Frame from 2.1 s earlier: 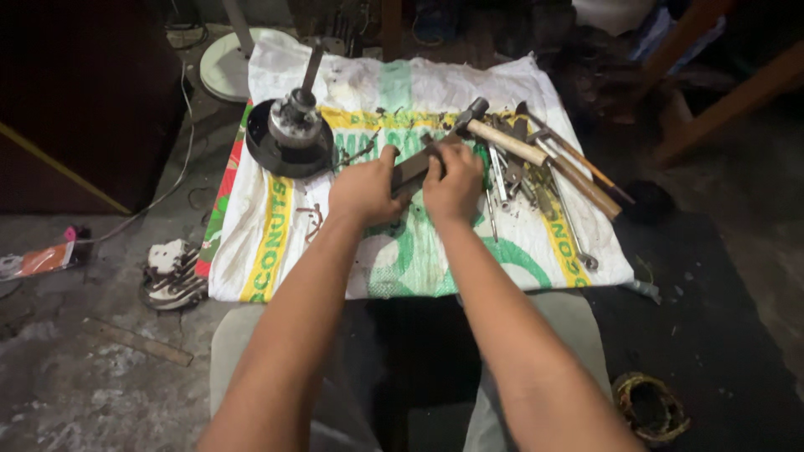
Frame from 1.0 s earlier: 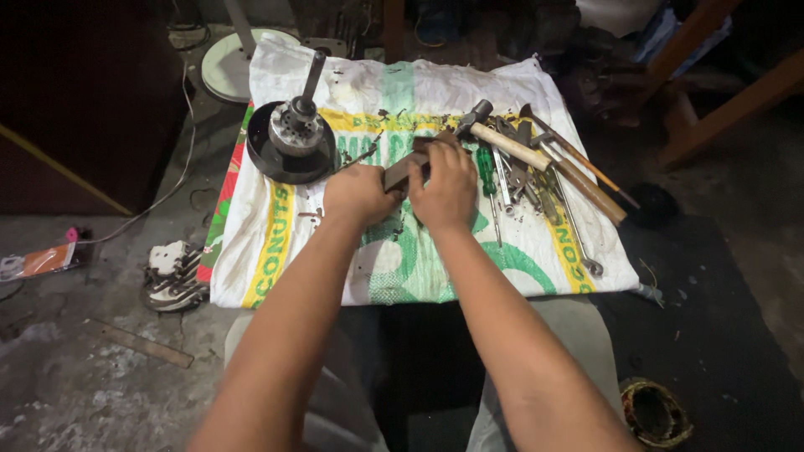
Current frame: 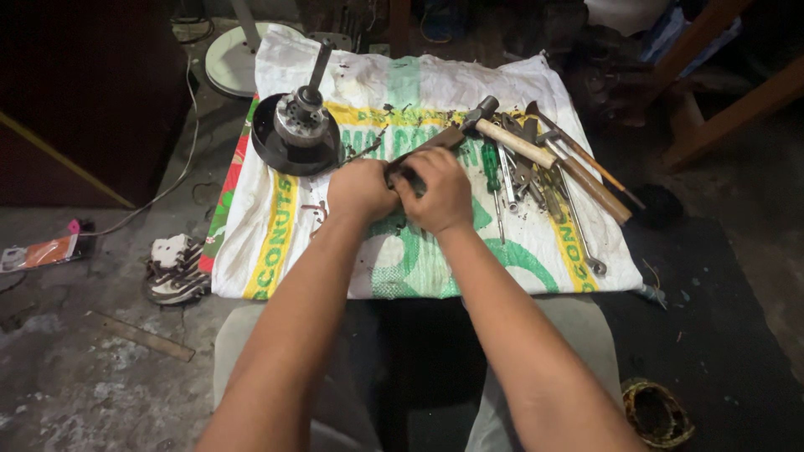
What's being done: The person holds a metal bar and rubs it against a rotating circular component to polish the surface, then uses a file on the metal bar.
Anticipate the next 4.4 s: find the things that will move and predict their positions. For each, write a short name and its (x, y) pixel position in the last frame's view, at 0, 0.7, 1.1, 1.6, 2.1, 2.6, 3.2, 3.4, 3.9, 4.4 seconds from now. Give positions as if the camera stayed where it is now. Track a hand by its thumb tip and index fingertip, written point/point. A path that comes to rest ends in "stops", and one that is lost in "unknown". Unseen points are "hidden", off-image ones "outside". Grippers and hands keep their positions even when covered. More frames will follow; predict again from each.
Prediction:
short dark metal bar: (400, 164) (402, 163) (416, 147) (420, 151) (413, 139) (440, 133) (402, 163) (433, 140) (406, 159) (413, 156)
right hand: (400, 174)/(410, 161) (406, 169)/(413, 163) (413, 162)/(419, 152) (416, 158)/(424, 155) (407, 164)/(416, 143) (414, 156)/(439, 136) (401, 174)/(409, 167) (421, 152)/(430, 145) (407, 165)/(411, 163) (413, 169)/(417, 162)

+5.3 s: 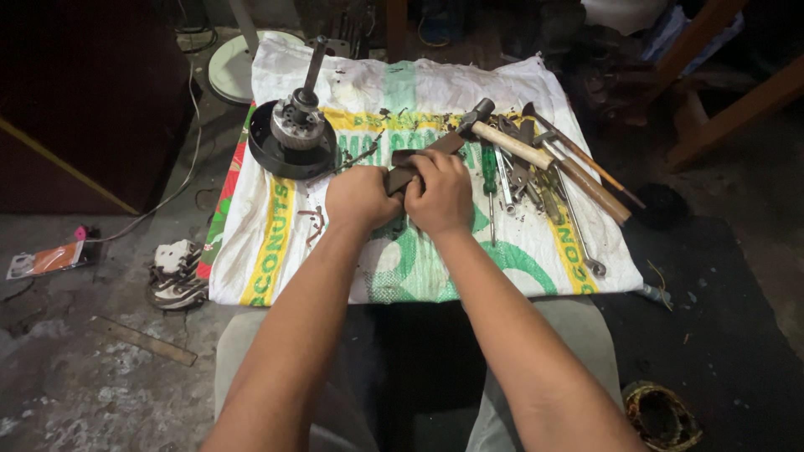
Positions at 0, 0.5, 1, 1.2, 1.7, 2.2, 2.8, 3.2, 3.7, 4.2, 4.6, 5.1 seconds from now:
long flat metal file: (403, 176) (406, 171) (405, 171) (406, 168) (403, 168) (403, 170) (403, 166) (399, 169) (408, 160) (399, 171) (396, 173) (408, 159)
short dark metal bar: (407, 157) (427, 141) (432, 138) (399, 155) (423, 139) (420, 145) (422, 141) (423, 147) (386, 164) (419, 147) (402, 153) (379, 170)
left hand: (398, 197)/(385, 191) (398, 198)/(386, 192) (398, 200)/(382, 195) (396, 196)/(376, 192) (392, 204)/(375, 193) (383, 212)/(374, 189) (388, 202)/(372, 181) (384, 200)/(371, 179) (381, 206)/(374, 182) (379, 205)/(373, 179) (358, 182)/(371, 177) (351, 151)/(369, 177)
right hand: (415, 180)/(411, 158) (415, 174)/(432, 141) (411, 169)/(427, 145) (403, 174)/(404, 155) (420, 161)/(425, 144) (416, 164)/(418, 148) (416, 169)/(431, 145) (406, 165)/(424, 148) (386, 189)/(393, 171) (402, 167)/(417, 150) (398, 176)/(405, 158) (385, 203)/(384, 179)

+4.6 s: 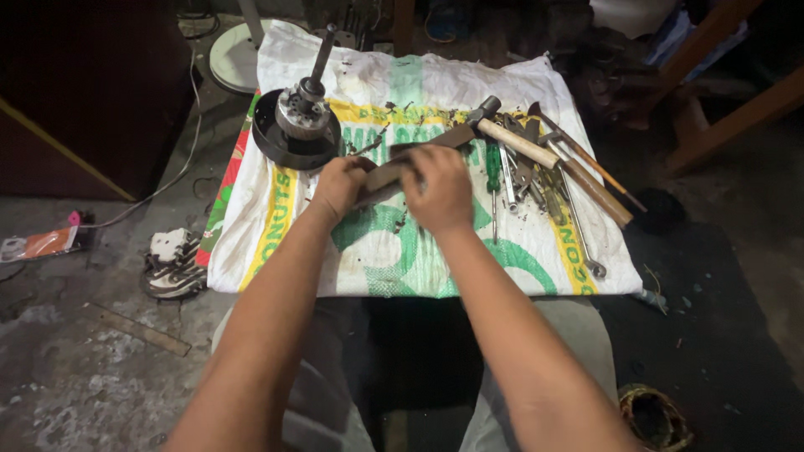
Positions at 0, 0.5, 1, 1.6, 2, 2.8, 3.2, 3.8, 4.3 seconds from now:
long flat metal file: (400, 169) (411, 156) (407, 160) (407, 156) (413, 157) (399, 166) (400, 163) (410, 155) (408, 157)
short dark metal bar: (407, 149) (384, 165) (397, 160) (390, 156) (376, 168) (403, 152) (400, 151) (380, 165) (389, 160)
left hand: (361, 178)/(374, 173) (356, 146)/(372, 173) (357, 154)/(370, 169) (355, 171)/(373, 169) (359, 162)/(368, 170) (352, 149)/(371, 167) stops
right hand: (403, 172)/(410, 155) (388, 198)/(388, 174) (398, 176)/(401, 165) (384, 176)/(389, 168) (386, 178)/(387, 169) (390, 182)/(398, 162) (383, 181)/(393, 160) (377, 190)/(382, 170) (377, 189)/(384, 171)

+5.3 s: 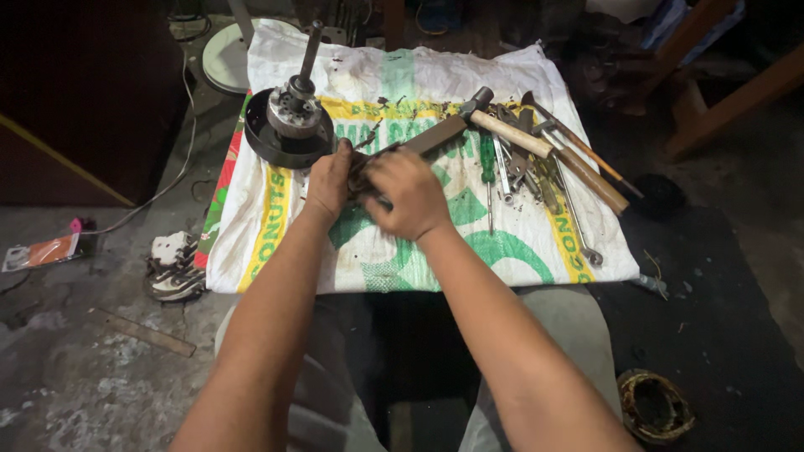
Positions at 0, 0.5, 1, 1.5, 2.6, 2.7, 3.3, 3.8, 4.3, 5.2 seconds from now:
long flat metal file: (407, 149) (405, 149) (399, 156) (403, 150) (398, 156) (404, 150) (404, 151) (406, 150) (401, 154) (393, 165)

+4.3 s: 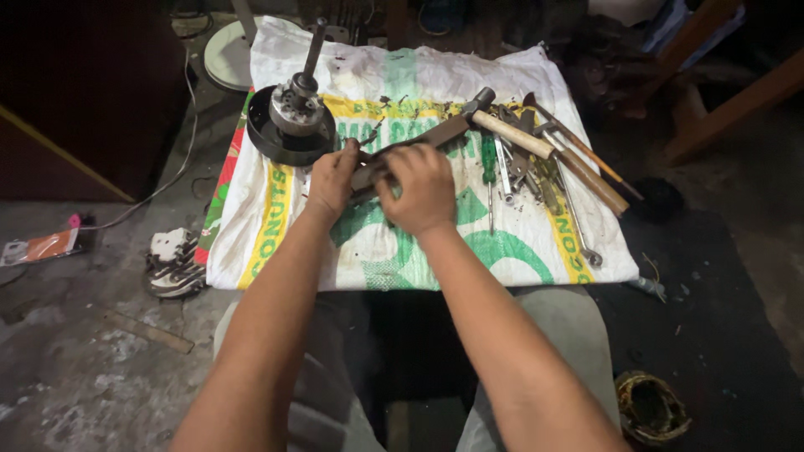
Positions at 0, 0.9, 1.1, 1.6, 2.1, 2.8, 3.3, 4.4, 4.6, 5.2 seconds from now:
short dark metal bar: (389, 149) (395, 153) (393, 145) (397, 147) (399, 152) (393, 159) (402, 157) (390, 150) (400, 144) (415, 135)
left hand: (353, 143)/(368, 161) (357, 143)/(369, 160) (370, 153)/(372, 159) (374, 170)/(372, 157) (373, 174)/(373, 163) (367, 164)/(374, 163) (367, 158)/(373, 162) (367, 151)/(370, 156) (373, 159)/(371, 159) (387, 186)/(371, 167)
right hand: (372, 187)/(378, 164) (380, 177)/(391, 160) (381, 175)/(389, 156) (385, 172)/(397, 153) (388, 177)/(398, 158) (389, 184)/(395, 167) (387, 178)/(397, 161) (382, 184)/(385, 164) (392, 167)/(399, 152) (412, 160)/(415, 140)

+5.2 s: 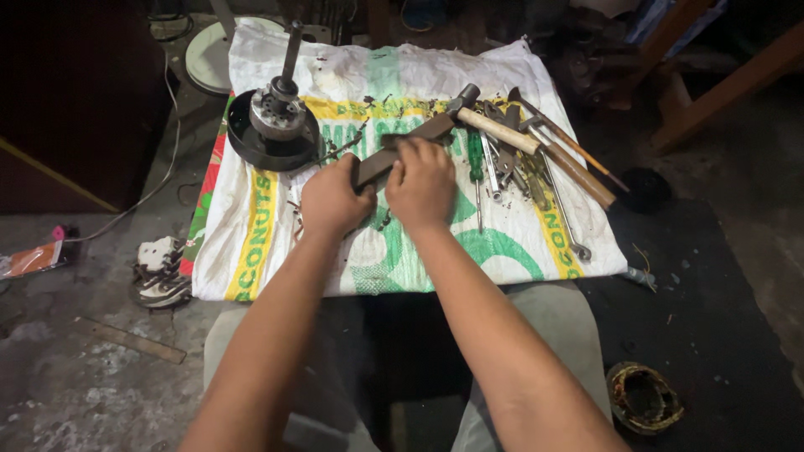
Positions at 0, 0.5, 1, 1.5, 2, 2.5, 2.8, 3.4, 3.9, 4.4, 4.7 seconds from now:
long flat metal file: (387, 158) (391, 150) (393, 151) (389, 154) (388, 154) (388, 149) (379, 160) (376, 160) (371, 166) stops
short dark metal bar: (398, 139) (382, 150) (369, 159) (383, 152) (379, 153) (375, 153) (376, 151) (366, 155) stops
ball-peen hammer with pale wooden handle: (490, 126) (490, 126) (490, 126) (490, 126) (490, 126) (490, 126) (490, 126) (490, 126) (474, 89) stops
left hand: (371, 192)/(354, 173) (371, 186)/(347, 158) (362, 185)/(343, 158) (368, 190)/(347, 161) (365, 190)/(348, 160) (366, 189)/(346, 163) (368, 190)/(347, 164) (394, 223)/(406, 199) (398, 211)/(398, 200) (401, 217)/(400, 201) (397, 233)/(417, 222)
right hand: (396, 165)/(398, 145) (374, 170)/(380, 155) (370, 183)/(366, 171) (380, 168)/(381, 159) (381, 166)/(383, 157) (376, 162)/(382, 160) (382, 160)/(388, 153) (376, 146)/(384, 144) (367, 147)/(375, 146) stops

